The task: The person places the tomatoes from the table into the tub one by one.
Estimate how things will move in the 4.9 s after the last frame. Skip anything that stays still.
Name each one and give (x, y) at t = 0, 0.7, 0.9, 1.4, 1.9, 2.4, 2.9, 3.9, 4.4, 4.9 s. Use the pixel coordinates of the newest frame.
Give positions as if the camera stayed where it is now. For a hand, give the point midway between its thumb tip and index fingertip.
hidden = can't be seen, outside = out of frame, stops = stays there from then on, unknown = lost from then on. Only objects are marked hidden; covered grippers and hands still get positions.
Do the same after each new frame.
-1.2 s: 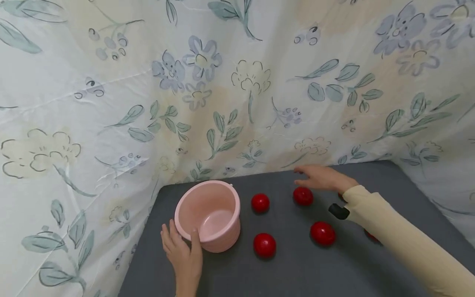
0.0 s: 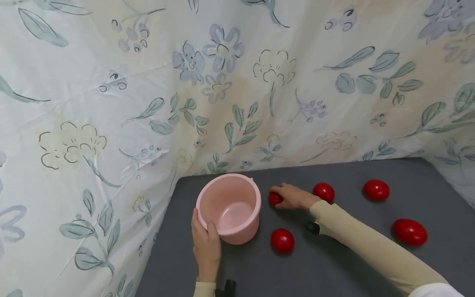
red tomato: (275, 198) (282, 174) (282, 159) (269, 151) (240, 162) (226, 175) (222, 198) (231, 217) stops
right hand: (275, 201) (280, 175) (280, 161) (267, 153) (237, 163) (224, 180) (220, 204) (234, 223) (229, 186) (285, 147)

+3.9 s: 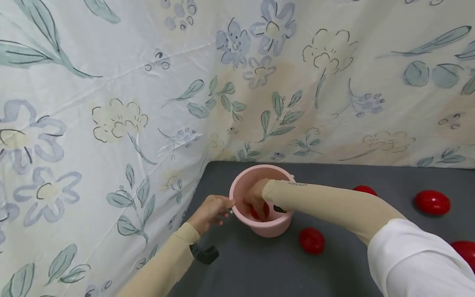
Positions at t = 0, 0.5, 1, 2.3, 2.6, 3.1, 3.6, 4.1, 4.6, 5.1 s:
red tomato: (364, 191) (364, 191) (364, 191) (366, 195) (365, 195) (365, 195) (368, 188) (389, 136) (388, 126) (341, 134)
right hand: (263, 219) (262, 180) (332, 144) (363, 196) (363, 195) (363, 195) (364, 189) (384, 139) (382, 127) (339, 137)

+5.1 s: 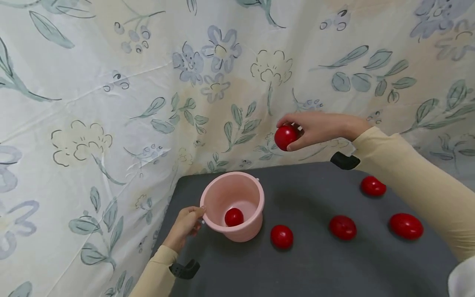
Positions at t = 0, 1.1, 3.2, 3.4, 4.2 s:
red tomato: (286, 137) (224, 169) hidden (244, 210) (244, 210)
right hand: (287, 140) (222, 174) unknown

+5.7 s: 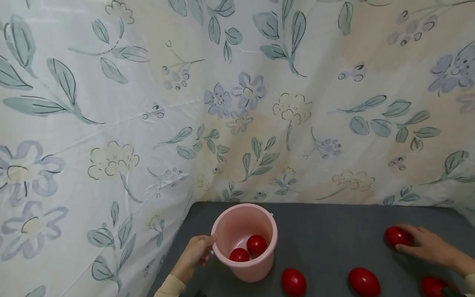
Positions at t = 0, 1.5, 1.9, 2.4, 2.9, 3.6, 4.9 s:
red tomato: hidden (376, 204) (345, 176) (274, 181) (239, 196) (249, 240) (253, 238)

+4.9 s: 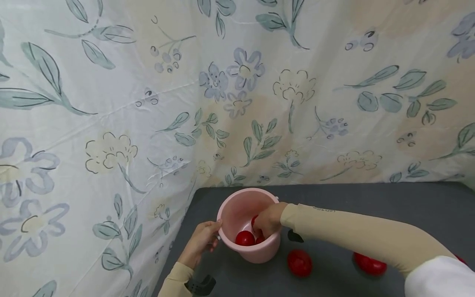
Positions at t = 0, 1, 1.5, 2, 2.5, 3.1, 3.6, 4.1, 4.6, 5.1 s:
red tomato: (456, 276) (456, 276) (456, 276) (456, 276) (456, 276) (452, 273) (449, 240) (443, 179) (376, 168) (301, 170)
right hand: (266, 242) (254, 215) (339, 194) (437, 209) (438, 246) (433, 261) (430, 226) (420, 171) (357, 161) (292, 169)

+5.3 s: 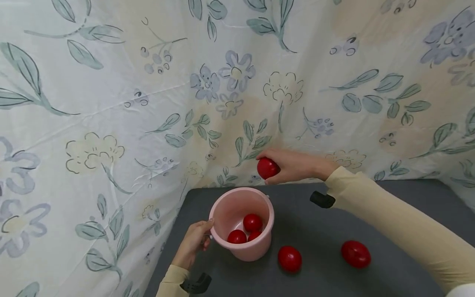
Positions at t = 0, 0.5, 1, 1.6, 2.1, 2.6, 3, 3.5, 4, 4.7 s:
red tomato: (268, 168) (235, 181) (232, 204) (248, 227) (252, 231) (253, 228) (255, 226) (262, 225) stops
right hand: (264, 173) (231, 188) (229, 212) (249, 237) (253, 240) (258, 236) (258, 233) (233, 215) (245, 201) (344, 184)

